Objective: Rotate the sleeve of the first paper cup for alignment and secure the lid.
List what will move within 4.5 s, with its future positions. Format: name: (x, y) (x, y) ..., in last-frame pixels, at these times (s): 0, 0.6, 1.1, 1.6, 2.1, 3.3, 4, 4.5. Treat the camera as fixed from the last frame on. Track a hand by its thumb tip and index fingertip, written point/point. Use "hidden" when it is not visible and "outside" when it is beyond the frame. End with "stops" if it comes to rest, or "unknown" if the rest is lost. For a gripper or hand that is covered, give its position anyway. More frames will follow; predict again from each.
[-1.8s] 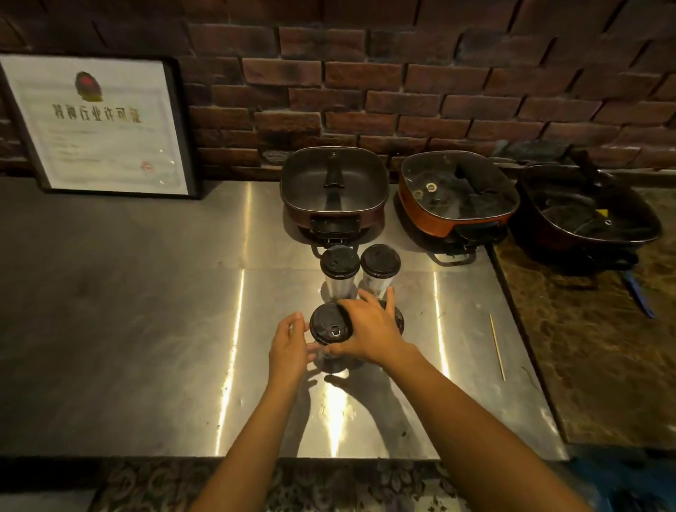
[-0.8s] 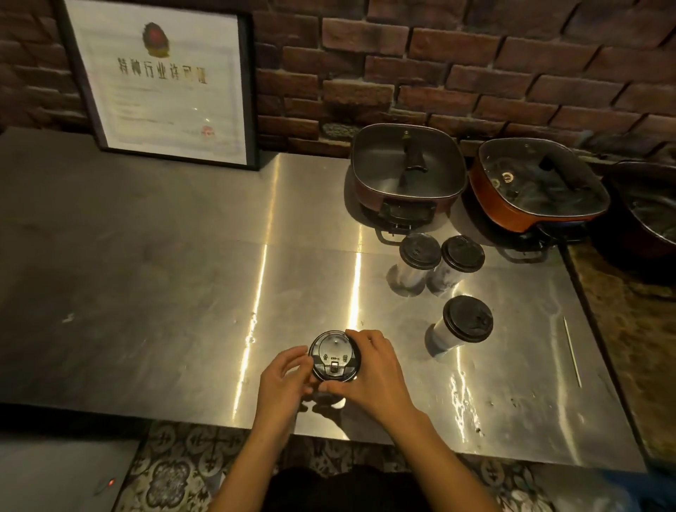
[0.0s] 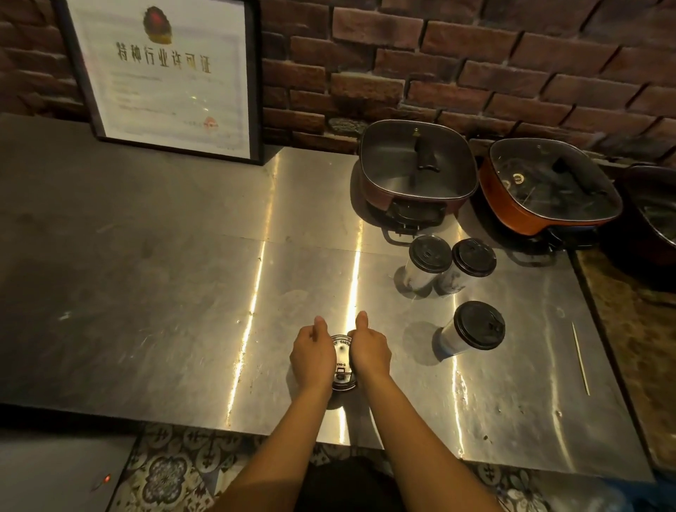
paper cup with black lid: (341, 364) (347, 365) (355, 374) (350, 372) (350, 365) (368, 360) (377, 370) (372, 370)
left hand: (315, 318)/(326, 331) (329, 315)/(335, 312) (341, 297)/(346, 298) (315, 322)/(328, 327) (325, 304)/(339, 310) (317, 344)/(318, 346) (338, 360)/(336, 341) (333, 355)/(334, 350)
right hand: (366, 313)/(346, 341) (385, 342)/(355, 356) (403, 345)/(388, 352) (377, 320)/(353, 334) (380, 324)/(367, 335) (382, 327)/(381, 329) (400, 341)/(390, 334) (402, 343)/(392, 328)

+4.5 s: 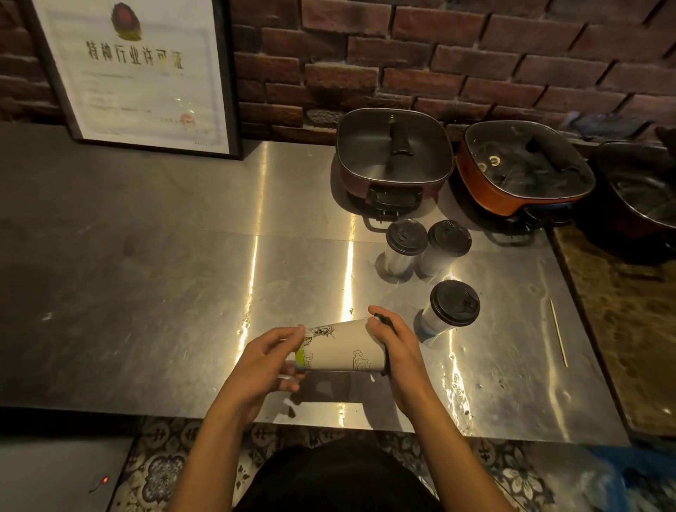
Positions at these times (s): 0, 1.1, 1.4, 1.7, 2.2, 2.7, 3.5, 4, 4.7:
paper cup with black lid: (342, 346) (339, 346) (339, 346) (341, 347) (343, 346) (344, 348) (386, 337) (342, 329) (259, 329)
left hand: (305, 334)/(310, 331) (300, 340)/(302, 322) (302, 341)/(301, 325) (303, 346)/(301, 329) (306, 347)/(302, 326) (306, 346)/(304, 327) (416, 362)/(400, 289) (304, 324)/(310, 294) (243, 328)/(241, 308)

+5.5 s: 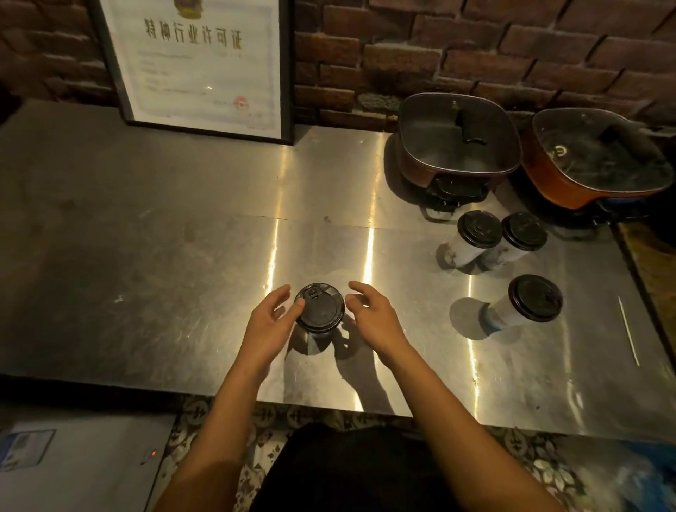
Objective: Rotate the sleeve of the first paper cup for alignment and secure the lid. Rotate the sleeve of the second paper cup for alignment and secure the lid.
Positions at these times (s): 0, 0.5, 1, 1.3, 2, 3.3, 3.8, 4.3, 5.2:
paper cup with black lid: (524, 303) (524, 303) (520, 314) (491, 343) (486, 344) (507, 346) (508, 345) (502, 339) (508, 328)
left hand: (302, 298)/(291, 283) (457, 273)/(453, 262) (520, 301)/(506, 286) (481, 333)/(483, 320) (472, 291)/(468, 302) (498, 280)/(495, 298) (487, 301)/(477, 305) (486, 278)/(487, 283) (476, 324)/(476, 324)
right hand: (349, 294)/(348, 280) (545, 274)/(542, 259) (545, 299)/(534, 296) (520, 326)/(510, 322) (507, 286)/(480, 300) (531, 303)/(516, 309) (513, 293)/(490, 311) (523, 299)/(513, 292) (533, 297)/(530, 298)

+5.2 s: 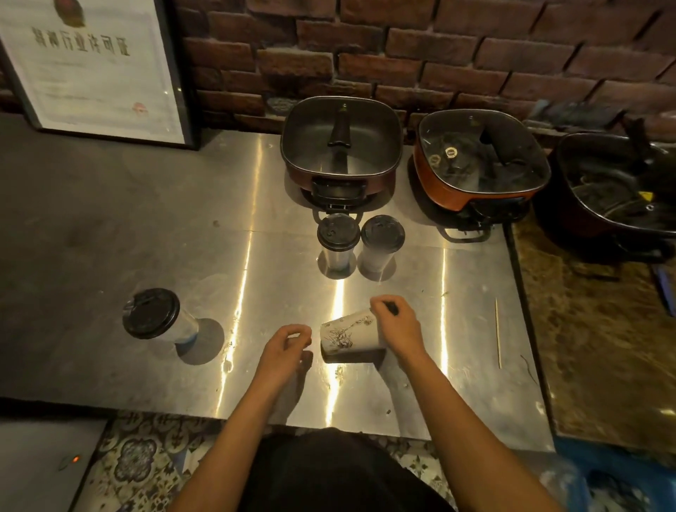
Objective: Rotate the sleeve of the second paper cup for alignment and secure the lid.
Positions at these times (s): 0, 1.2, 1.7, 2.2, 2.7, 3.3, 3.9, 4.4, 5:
paper cup with black lid: (355, 331) (308, 318) (301, 312) (290, 313) (289, 314) (289, 316) (291, 314) (325, 322) (287, 303)
left hand: (307, 328)/(310, 328) (275, 314)/(280, 306) (265, 305)/(275, 299) (258, 308)/(265, 293) (259, 309)/(261, 293) (257, 309)/(263, 292) (264, 316)/(263, 290) (355, 346)/(349, 283) (262, 285)/(260, 252)
right hand: (371, 300)/(373, 301) (335, 291)/(340, 282) (330, 287)/(334, 279) (319, 288)/(324, 282) (319, 288)/(324, 280) (321, 289)/(326, 280) (328, 291)/(326, 282) unknown

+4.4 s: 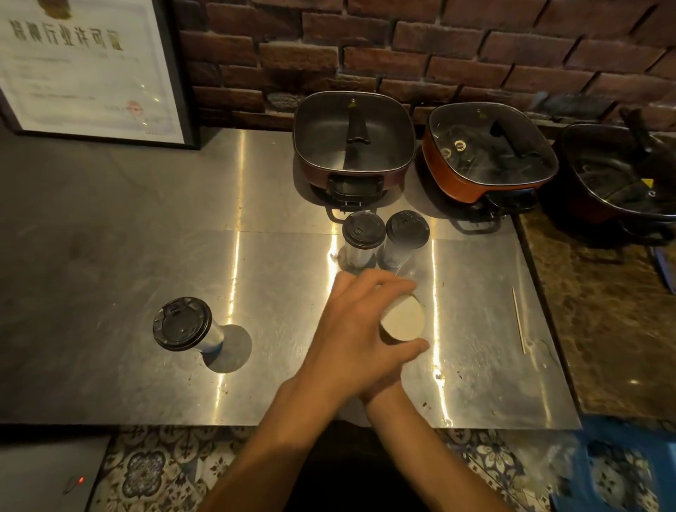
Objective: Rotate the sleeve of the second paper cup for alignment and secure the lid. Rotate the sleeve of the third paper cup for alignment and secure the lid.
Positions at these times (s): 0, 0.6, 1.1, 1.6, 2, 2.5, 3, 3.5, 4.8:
paper cup with black lid: (396, 322) (340, 305) (299, 311) (273, 319) stops
paper cup with black lid: (361, 239) (361, 239) (361, 239) (361, 239) (361, 239) (361, 239) (360, 237) (365, 310) (358, 332)
left hand: (426, 344)/(413, 281) (313, 288)/(307, 254) (286, 309)/(279, 293) (255, 324)/(252, 311) (256, 315)/(244, 297) (320, 233)/(315, 223) (351, 226)/(346, 224) (347, 301)/(348, 291) (341, 279)/(348, 294)

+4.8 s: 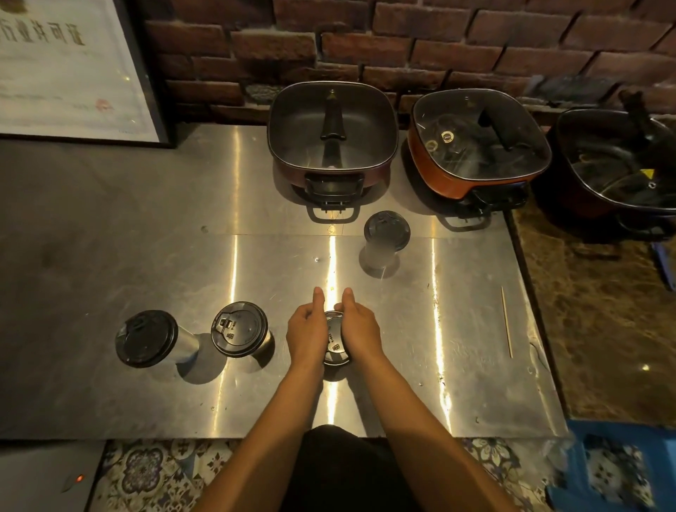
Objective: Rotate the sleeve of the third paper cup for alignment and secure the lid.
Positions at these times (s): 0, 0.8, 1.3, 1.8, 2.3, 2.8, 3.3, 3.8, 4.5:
paper cup with black lid: (335, 340) (341, 341) (349, 345) (348, 347) (351, 341) (351, 338) (346, 339) (368, 337) (341, 330)
left hand: (313, 287)/(324, 302) (317, 283)/(327, 300) (365, 267)/(359, 282) (308, 301)/(318, 308) (320, 284)/(332, 296) (311, 272)/(330, 280) (305, 320)/(322, 327) (313, 321)/(320, 331) (297, 321)/(299, 312)
right hand: (350, 289)/(334, 305) (365, 302)/(341, 316) (384, 325)/(377, 325) (356, 286)/(346, 300) (376, 290)/(362, 302) (346, 325)/(358, 292) (320, 335)/(333, 308) (394, 302)/(387, 316) (371, 297)/(360, 296)

